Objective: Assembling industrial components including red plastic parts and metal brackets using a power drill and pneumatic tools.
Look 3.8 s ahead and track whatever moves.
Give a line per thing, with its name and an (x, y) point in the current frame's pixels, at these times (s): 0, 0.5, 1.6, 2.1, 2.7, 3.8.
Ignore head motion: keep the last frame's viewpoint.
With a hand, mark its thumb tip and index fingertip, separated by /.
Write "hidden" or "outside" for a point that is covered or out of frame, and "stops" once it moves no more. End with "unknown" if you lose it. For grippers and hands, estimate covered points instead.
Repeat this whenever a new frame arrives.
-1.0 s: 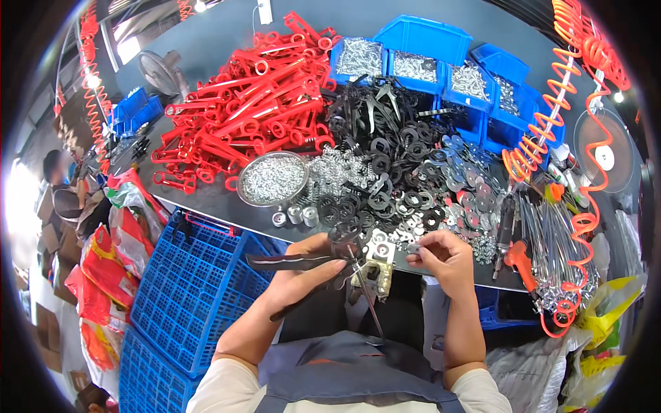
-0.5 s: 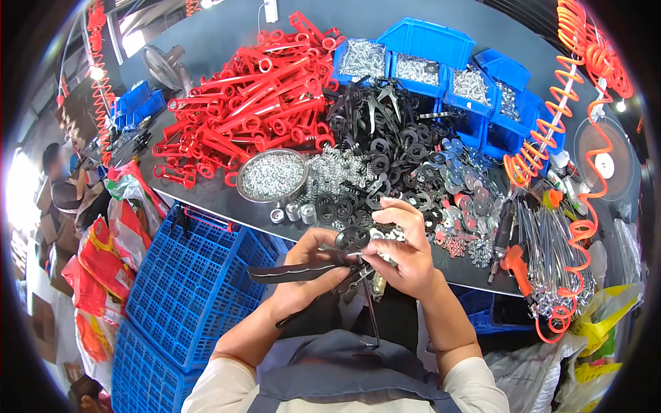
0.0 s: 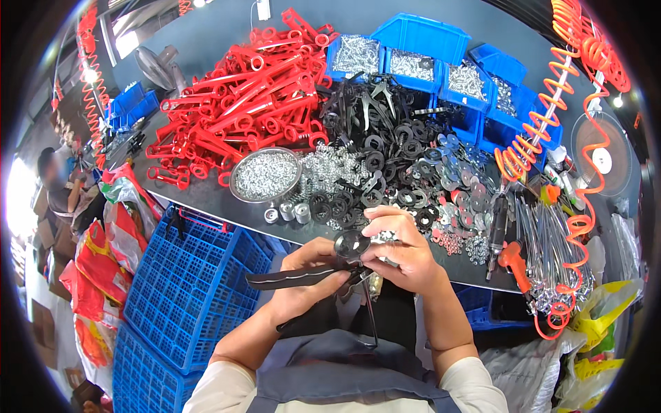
black lever handle assembly: (324, 275) (324, 289) (326, 294) (342, 289) (347, 294) (357, 303)
small metal spring: hidden hidden (371, 158) (370, 197) (371, 267) hidden
left hand: (345, 277)/(343, 251) (346, 296)/(349, 281) (340, 297)/(341, 293) (353, 296)/(356, 292) (364, 296)/(366, 288) (370, 303)/(372, 274)
right hand: (366, 263)/(368, 255) (359, 291)/(349, 271) (368, 163)/(371, 154) (375, 183)/(368, 177) (366, 256)/(363, 246) (383, 259)/(383, 252)

